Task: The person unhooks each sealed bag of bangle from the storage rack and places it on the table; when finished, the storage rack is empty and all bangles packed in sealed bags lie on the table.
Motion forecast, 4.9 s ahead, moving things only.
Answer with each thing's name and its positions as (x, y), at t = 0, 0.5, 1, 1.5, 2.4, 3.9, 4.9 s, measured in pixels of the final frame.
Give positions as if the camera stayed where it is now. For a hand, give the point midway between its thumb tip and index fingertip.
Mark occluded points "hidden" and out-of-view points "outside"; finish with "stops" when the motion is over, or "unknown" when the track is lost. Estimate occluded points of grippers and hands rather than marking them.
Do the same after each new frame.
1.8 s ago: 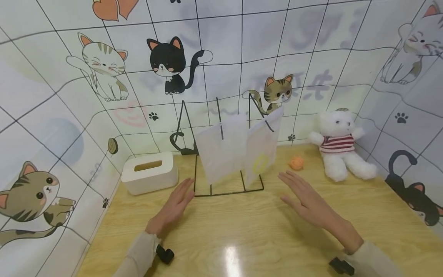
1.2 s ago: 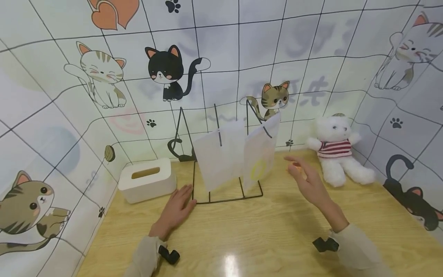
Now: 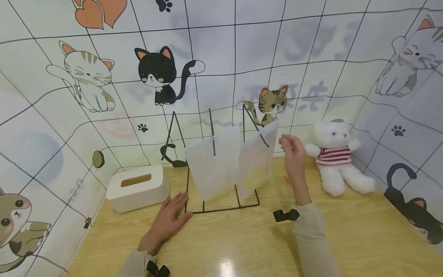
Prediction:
clear bag with yellow bangle: (257, 161) (257, 161) (258, 161) (261, 160) (261, 162) (269, 171) (299, 187)
right hand: (286, 137) (280, 139) (285, 138) (290, 137) (288, 134) (299, 136) (336, 150)

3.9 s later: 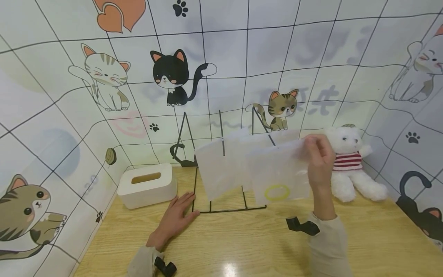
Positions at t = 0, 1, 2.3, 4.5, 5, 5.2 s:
clear bag with yellow bangle: (278, 173) (309, 187) hidden hidden hidden (403, 254)
right hand: (309, 139) (348, 154) unknown

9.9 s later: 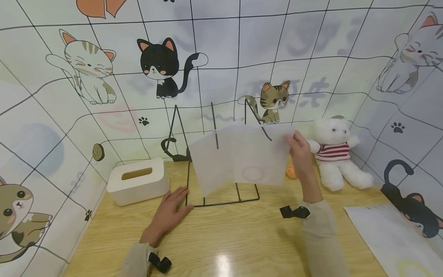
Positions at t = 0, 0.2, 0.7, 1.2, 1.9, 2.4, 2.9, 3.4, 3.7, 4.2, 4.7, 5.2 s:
clear bag with pink bangle: (261, 155) (263, 155) (263, 157) (267, 157) (269, 162) (273, 166) (274, 167) (276, 168) (276, 169) (280, 169) stops
right hand: (289, 137) (288, 134) (290, 136) (293, 136) (300, 140) (300, 140) (301, 141) (306, 144) (307, 144) (312, 144) stops

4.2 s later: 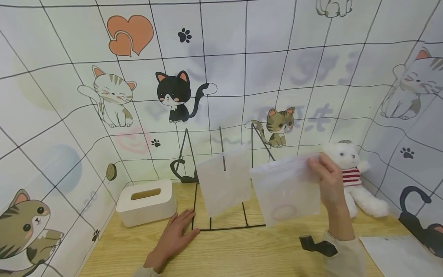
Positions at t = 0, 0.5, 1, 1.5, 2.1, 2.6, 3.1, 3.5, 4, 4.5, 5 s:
clear bag with pink bangle: (286, 189) (287, 190) (287, 190) (286, 190) (282, 198) (295, 205) (314, 225) (322, 233) (326, 234) (328, 245) (333, 255)
right hand: (317, 165) (318, 165) (317, 165) (315, 164) (311, 174) (322, 178) (340, 200) (350, 204) (355, 201) (352, 208) (347, 212)

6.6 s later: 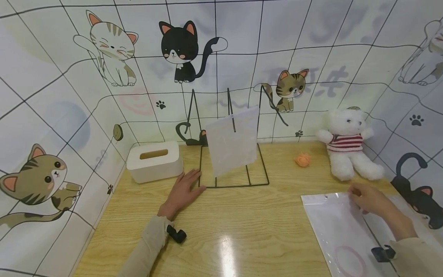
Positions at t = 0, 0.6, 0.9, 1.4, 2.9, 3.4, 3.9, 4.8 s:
right hand: (352, 196) (354, 198) (353, 198) (345, 189) (269, 142) (270, 129) (262, 132) (258, 135)

